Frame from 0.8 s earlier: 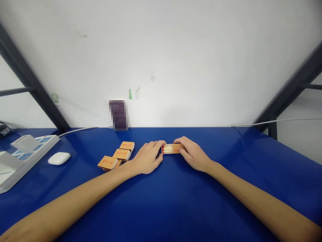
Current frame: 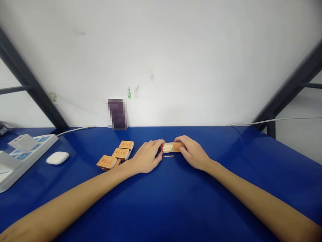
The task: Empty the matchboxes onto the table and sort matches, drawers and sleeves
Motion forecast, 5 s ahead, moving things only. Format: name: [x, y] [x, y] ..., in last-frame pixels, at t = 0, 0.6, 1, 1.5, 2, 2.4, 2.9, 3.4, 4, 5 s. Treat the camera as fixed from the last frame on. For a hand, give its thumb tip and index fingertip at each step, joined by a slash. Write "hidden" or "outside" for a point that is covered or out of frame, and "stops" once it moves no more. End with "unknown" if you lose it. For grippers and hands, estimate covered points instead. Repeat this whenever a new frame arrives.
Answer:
right hand: [181, 145]/[175, 144] [181, 145]/[175, 144] [181, 145]/[175, 144] [177, 147]/[173, 143] [176, 148]/[172, 143] [177, 147]/[173, 143] [177, 147]/[175, 143] [180, 142]/[181, 143] [173, 155]/[175, 157] [173, 156]/[171, 155]

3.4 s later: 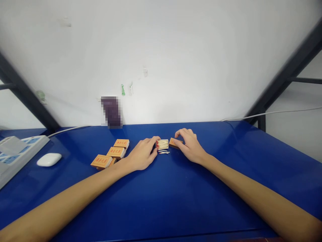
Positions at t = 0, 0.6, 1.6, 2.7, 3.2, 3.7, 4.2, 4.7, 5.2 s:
right hand: [175, 138]/[176, 140] [169, 152]/[170, 154] [168, 152]/[166, 152] [169, 151]/[164, 150] stops

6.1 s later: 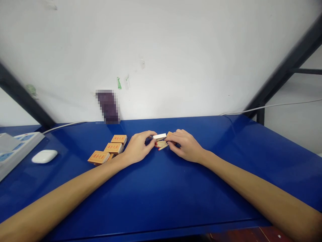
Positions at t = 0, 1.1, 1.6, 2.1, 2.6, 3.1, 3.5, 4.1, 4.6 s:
white matchbox drawer: [159, 136] [160, 137] [158, 136] [151, 133] [149, 126] [142, 126] stops
orange matchbox sleeve: [170, 135] [172, 136] [173, 136] [173, 132] [172, 127] stops
bunch of red-tipped matches: [162, 145] [161, 144] [161, 144] [161, 144] [161, 144] [161, 144] [159, 144] [155, 137] [156, 135]
left hand: [155, 139]/[159, 136] [155, 140]/[159, 138] [154, 138]/[157, 134] [147, 131]/[149, 131] [146, 122]/[145, 124] [151, 130]/[151, 133] [151, 139]/[151, 142] [151, 141]/[152, 128] [149, 140]/[151, 131]
right hand: [169, 142]/[166, 144] [176, 135]/[170, 138] [173, 137]/[169, 132] [177, 133]/[171, 132] [175, 132]/[168, 129] [166, 148]/[159, 141] [163, 146]/[158, 143] [158, 137]/[157, 138] [159, 137]/[157, 137]

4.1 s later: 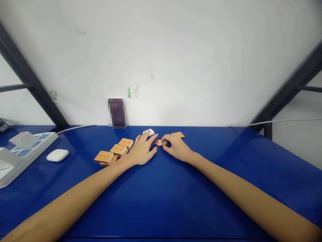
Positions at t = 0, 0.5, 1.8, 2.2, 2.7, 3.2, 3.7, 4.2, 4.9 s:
left hand: [157, 147]/[158, 134] [155, 146]/[157, 137] [156, 147]/[161, 141] [156, 147]/[161, 142] [156, 147]/[161, 141] [156, 147]/[161, 141] [156, 148]/[161, 142] [154, 136]/[146, 146] [127, 136]/[127, 133]

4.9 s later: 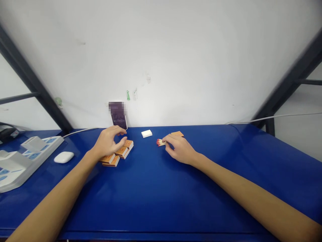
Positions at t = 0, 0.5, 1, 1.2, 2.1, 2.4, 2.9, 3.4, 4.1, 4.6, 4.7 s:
orange matchbox sleeve: [127, 144] [129, 143] [132, 135] [153, 152] [172, 139] [176, 135] [178, 135] [178, 135] [177, 136] stops
left hand: [127, 138]/[127, 135] [133, 144]/[134, 141] [138, 138]/[138, 134] [159, 159]/[159, 148] [156, 155]/[158, 149] [152, 143]/[155, 145] [160, 142]/[166, 137] [165, 145]/[169, 135] [165, 144]/[168, 137] [161, 139]/[163, 134] [159, 139]/[160, 134]
right hand: [167, 143]/[162, 144] [170, 148]/[166, 151] [169, 150]/[165, 152] [162, 154]/[158, 149] [172, 140]/[178, 135] [176, 135]/[179, 130] [178, 136]/[178, 133] [179, 136]/[179, 133] [179, 137]/[178, 134] [176, 138]/[179, 133] [176, 138]/[181, 134]

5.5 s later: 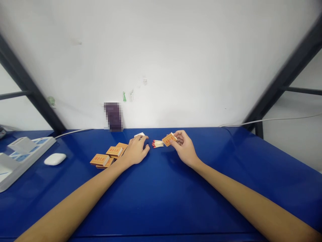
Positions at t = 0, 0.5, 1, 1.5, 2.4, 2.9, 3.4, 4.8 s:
orange matchbox sleeve: [169, 140] [169, 140] [169, 141] [168, 140] [163, 145] [163, 146] [173, 142] [172, 137]
left hand: [147, 144]/[149, 139] [147, 144]/[148, 139] [147, 144]/[148, 139] [147, 145]/[148, 139] [156, 153]/[159, 144] stops
right hand: [170, 139]/[175, 138] [170, 140]/[174, 138] [170, 140]/[173, 139] [169, 140]/[172, 139] [165, 146]/[166, 138] [165, 146]/[164, 142] [176, 138]/[170, 136] [168, 150]/[164, 151]

